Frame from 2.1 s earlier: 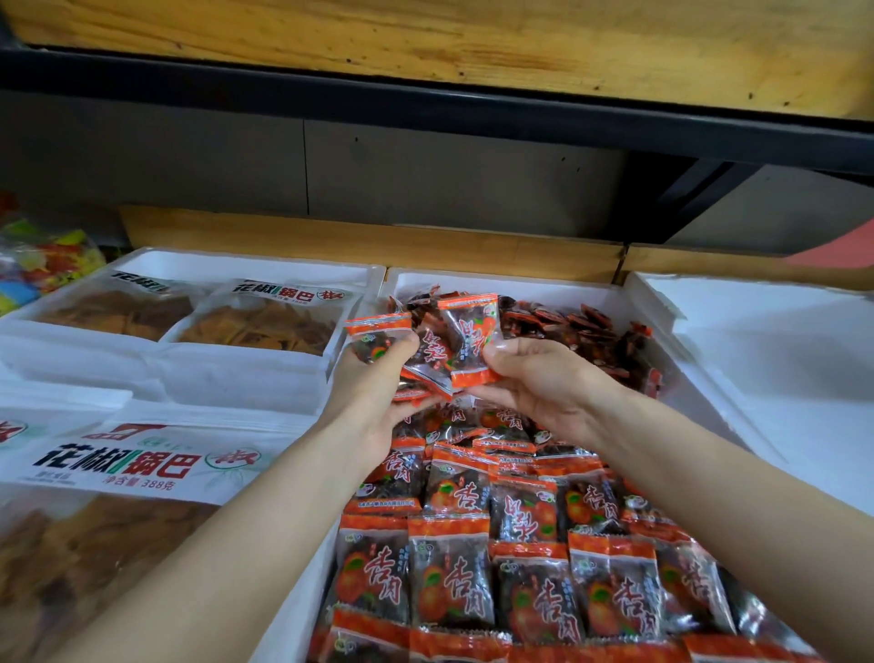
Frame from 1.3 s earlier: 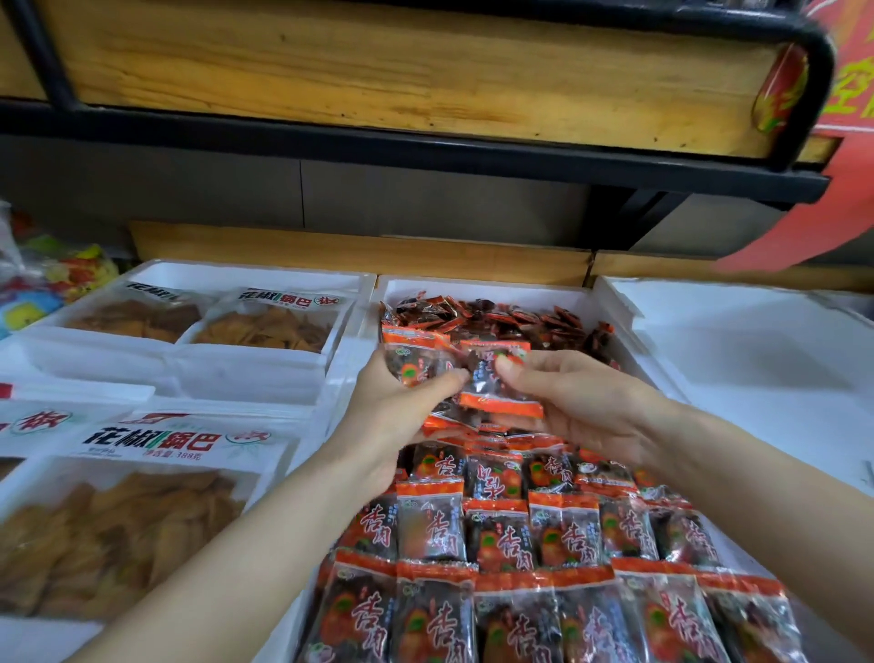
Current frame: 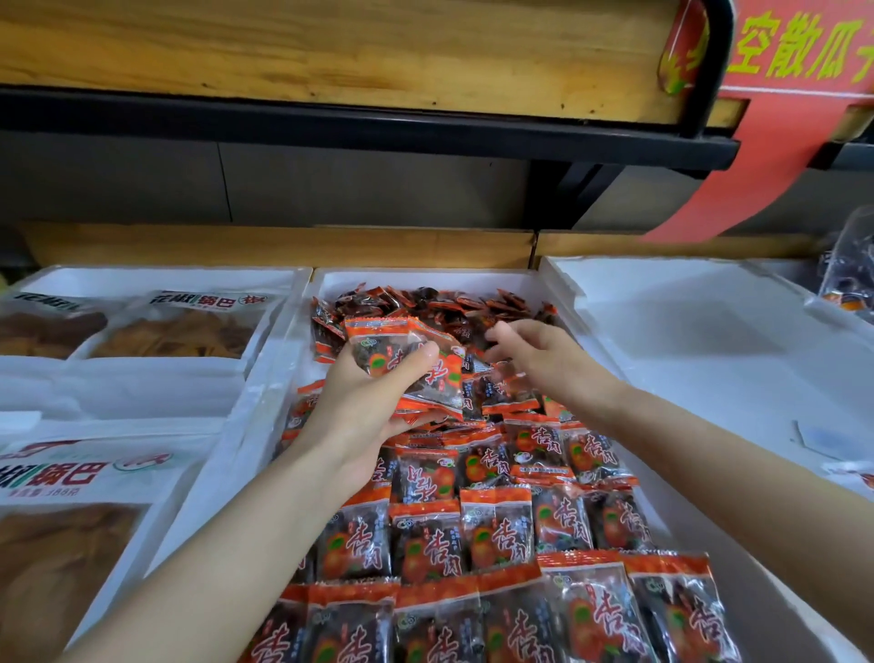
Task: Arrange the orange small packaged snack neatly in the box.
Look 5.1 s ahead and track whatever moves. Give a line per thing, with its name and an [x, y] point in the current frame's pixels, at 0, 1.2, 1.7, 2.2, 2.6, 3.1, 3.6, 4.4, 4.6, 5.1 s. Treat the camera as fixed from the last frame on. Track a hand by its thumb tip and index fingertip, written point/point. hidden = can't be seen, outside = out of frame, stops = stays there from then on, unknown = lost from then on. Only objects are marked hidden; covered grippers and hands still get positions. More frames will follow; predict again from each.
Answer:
bunch of orange snack packets: [404, 364] [521, 385] [511, 402] [525, 428] [491, 463] [495, 469] [488, 453] [444, 465] [452, 470] [455, 484]
orange snack packet: hidden [612, 444] [610, 495] [636, 523] [636, 523] hidden hidden hidden hidden hidden
orange snack packet: hidden hidden hidden [579, 442] [570, 439] [561, 460] [546, 461] [562, 507] [566, 513] hidden
left hand: [439, 348]/[421, 333] [592, 358]/[512, 323] [555, 382]/[526, 352] [551, 393]/[546, 394] [519, 427]/[518, 422] [537, 420]/[543, 430] [545, 437]/[522, 413] [431, 406]/[451, 412] [438, 414]/[466, 436] [458, 459]/[475, 453]
right hand: [486, 331]/[481, 352] [610, 445]/[609, 436] [620, 480]/[617, 464] [586, 437]/[575, 422] [585, 453]/[580, 450] [536, 496]/[520, 417] [553, 460]/[550, 457] [554, 497]/[560, 455] [541, 451]/[547, 433] [468, 455]/[482, 459]

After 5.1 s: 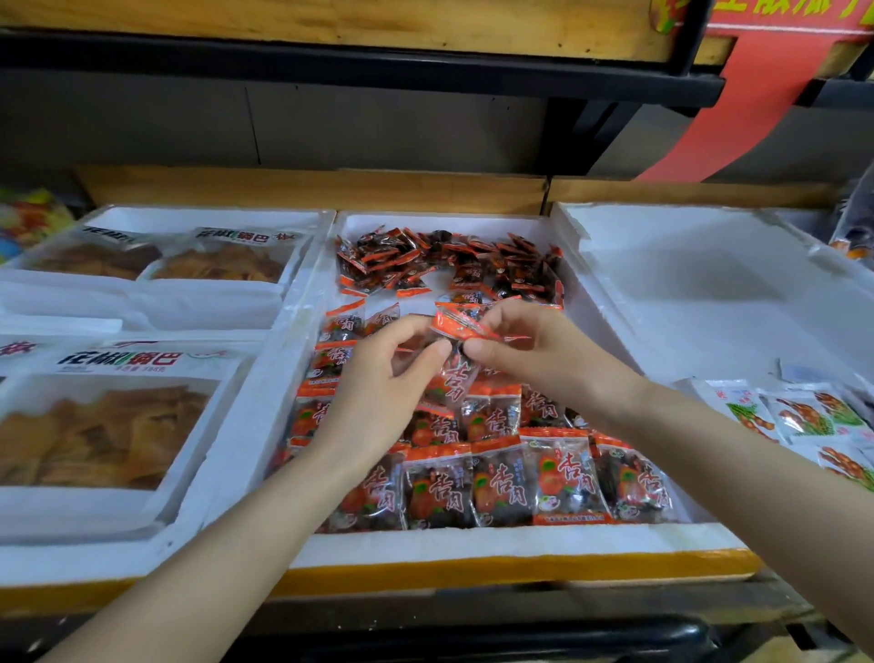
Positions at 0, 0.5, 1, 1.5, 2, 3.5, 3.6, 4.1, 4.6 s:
bunch of orange snack packets: [451, 361] [402, 397] [433, 475] [433, 485] hidden hidden hidden hidden hidden
bunch of orange snack packets: hidden hidden hidden hidden hidden [360, 240] [344, 242] [294, 253] [296, 275]
left hand: [454, 344]/[466, 337] [392, 398]/[399, 369] [389, 482]/[408, 426] [390, 401]/[405, 389] [373, 256]/[362, 217] [376, 228]/[367, 222] [357, 233]/[347, 225] [304, 240]/[297, 240] [301, 253]/[302, 265]
right hand: [462, 342]/[473, 346] [411, 372]/[413, 382] [428, 436]/[421, 422] [433, 395]/[434, 393] [440, 273]/[443, 247] [381, 236]/[384, 237] [375, 230]/[372, 234] [391, 293]/[377, 255] [354, 209]/[348, 202]

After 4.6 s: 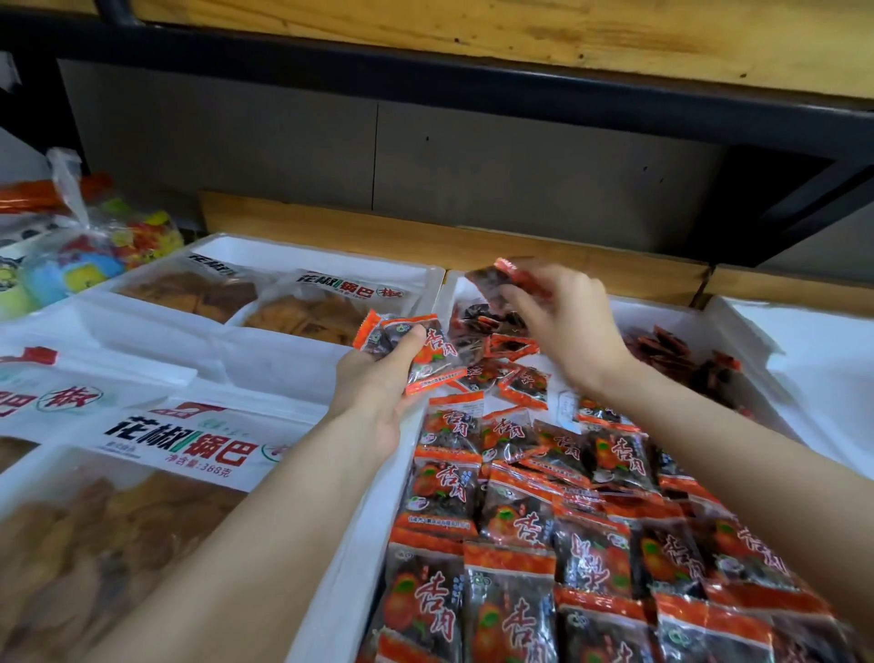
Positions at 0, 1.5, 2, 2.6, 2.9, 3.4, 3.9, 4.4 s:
bunch of orange snack packets: [410, 351] [397, 353] [417, 333] [419, 336] [433, 341] [511, 365] [375, 382] [240, 529]
orange snack packet: [503, 286] [475, 317] [442, 330] [444, 337] [454, 343] hidden hidden hidden
orange snack packet: hidden hidden hidden [488, 367] [514, 336] [595, 402] [475, 645] outside
left hand: [423, 326]/[418, 339] [403, 318]/[405, 334] [450, 321]/[432, 314] [459, 323]/[434, 319] [492, 325]/[448, 317] [598, 350]/[516, 325] [494, 415]/[400, 332] [309, 656]/[319, 430]
right hand: [504, 282]/[494, 272] [471, 284]/[472, 301] [477, 276]/[474, 292] [476, 391]/[497, 397] [527, 336]/[528, 340] [584, 381]/[561, 401] outside/[466, 622] outside

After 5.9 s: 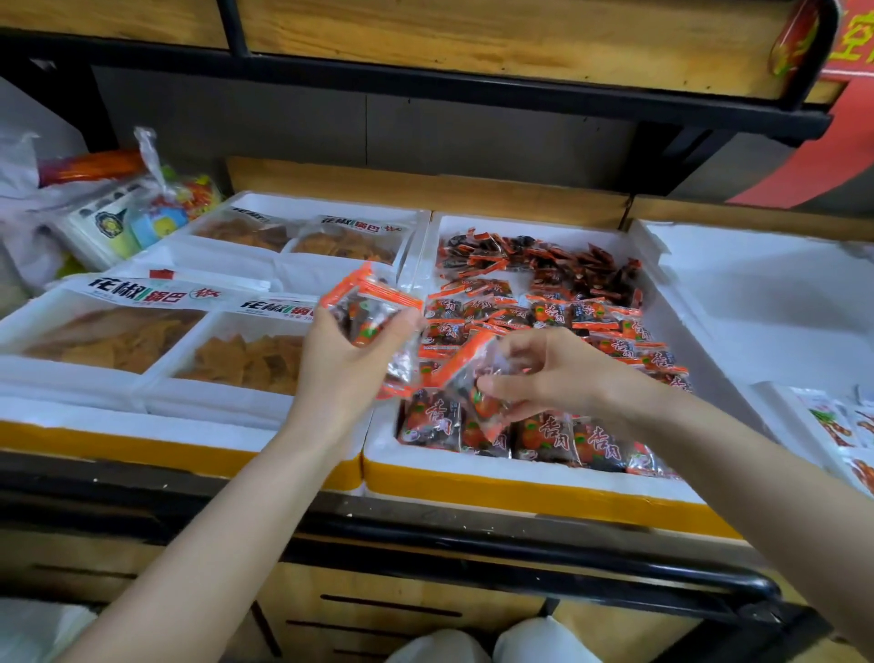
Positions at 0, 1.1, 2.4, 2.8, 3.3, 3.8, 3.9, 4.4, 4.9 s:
bunch of orange snack packets: [374, 325] [371, 369] [399, 363] [402, 370] [404, 384] [378, 369] [378, 369] [440, 351] [516, 340]
orange snack packet: [478, 383] [479, 416] [498, 411] [507, 420] [486, 425] [491, 435] [491, 435] [491, 435] hidden
orange snack packet: hidden hidden hidden hidden hidden hidden hidden [460, 362] [604, 369]
left hand: [411, 310]/[382, 290] [396, 331]/[387, 326] [428, 358]/[413, 333] [433, 365]/[417, 337] [431, 377]/[412, 345] [406, 362]/[386, 333] [408, 364]/[388, 332] [446, 329]/[443, 323] [518, 327]/[522, 323]
right hand: [472, 379]/[483, 382] [449, 363]/[448, 336] [505, 408]/[525, 390] [517, 390]/[530, 388] [495, 402]/[510, 398] [441, 393]/[430, 365] [443, 399]/[438, 376] [472, 381]/[486, 355] [615, 363]/[618, 391]

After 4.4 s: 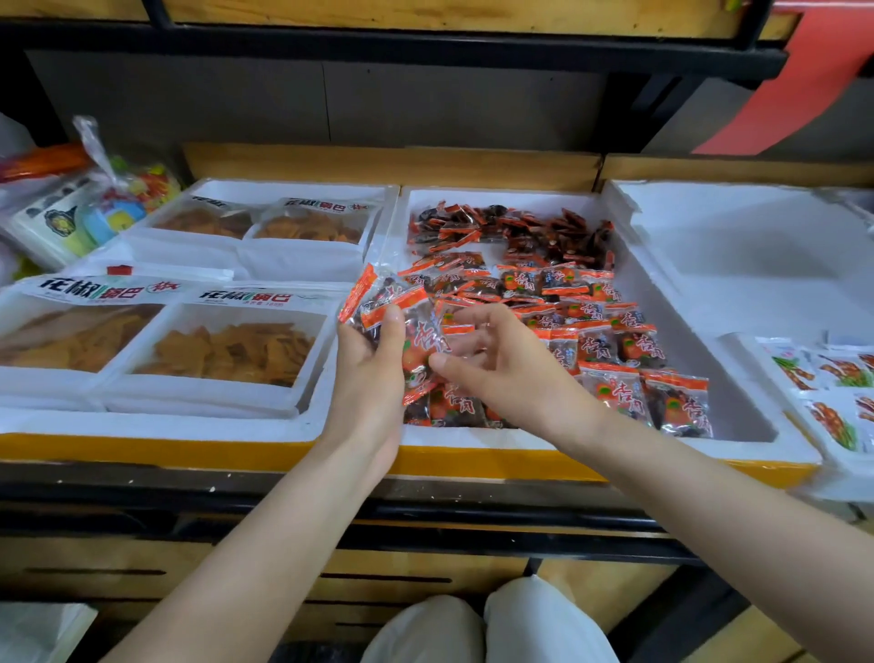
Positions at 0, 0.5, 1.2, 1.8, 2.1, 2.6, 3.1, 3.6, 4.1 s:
bunch of orange snack packets: [396, 325] [469, 308] [498, 345] [608, 342] [643, 377] [625, 395] [629, 395] hidden hidden
orange snack packet: [421, 335] [566, 332] [572, 387] [569, 400] [569, 400] [569, 400] [569, 400] hidden hidden
left hand: [401, 302]/[400, 297] [472, 295]/[475, 290] [505, 342]/[493, 318] [601, 342]/[604, 307] [593, 416]/[582, 351] [585, 410]/[593, 357] [555, 315]/[570, 295] [484, 247]/[481, 228] [457, 260]/[467, 240]
right hand: [429, 353]/[445, 326] [574, 325]/[580, 353] [581, 367]/[602, 372] [618, 312]/[614, 319] [639, 345]/[635, 354] [609, 394]/[598, 334] [616, 258]/[602, 250] [577, 241]/[581, 222] [576, 245]/[573, 240]

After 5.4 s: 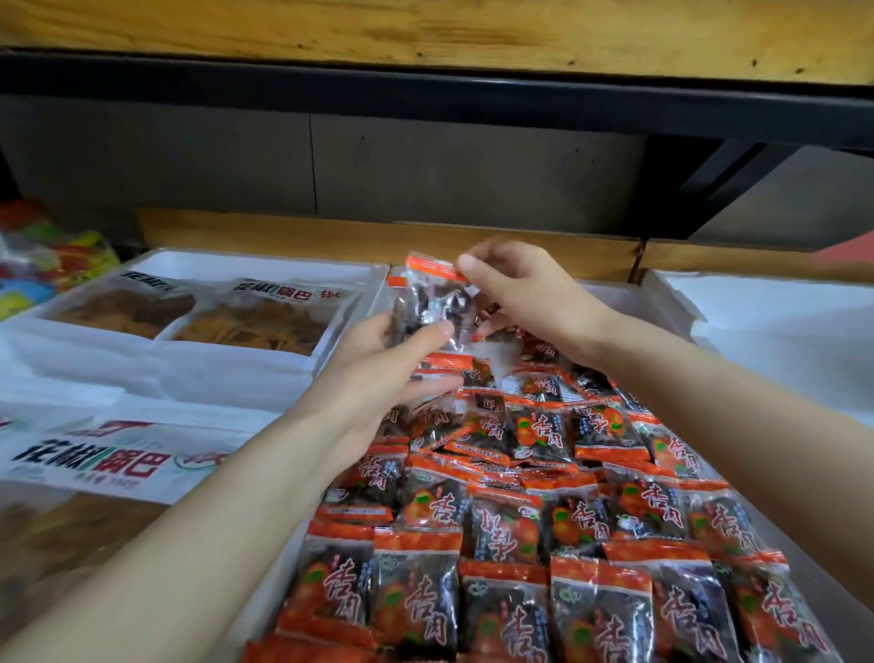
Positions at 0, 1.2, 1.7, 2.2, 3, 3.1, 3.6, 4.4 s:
bunch of orange snack packets: [426, 325] [387, 373] [363, 344] [367, 349] [373, 338] [359, 324] [319, 341] [279, 454]
orange snack packet: [440, 303] [397, 322] [377, 344] [379, 350] [389, 339] [377, 327] [339, 344] [300, 462]
orange snack packet: hidden [465, 375] [465, 375] [478, 370] [444, 392] [436, 419] [310, 573] [284, 611]
left hand: [449, 324]/[449, 317] [365, 330]/[402, 332] [371, 314]/[373, 314] [376, 318]/[376, 317] [383, 306]/[373, 305] [376, 296]/[364, 295] [330, 309]/[325, 302] [301, 422]/[301, 402]
right hand: [464, 265]/[459, 272] [408, 301]/[410, 310] [449, 318]/[447, 312] [465, 393]/[474, 358] [434, 397]/[439, 385] [426, 417]/[434, 408] [323, 552]/[345, 514] [331, 421]/[338, 435]

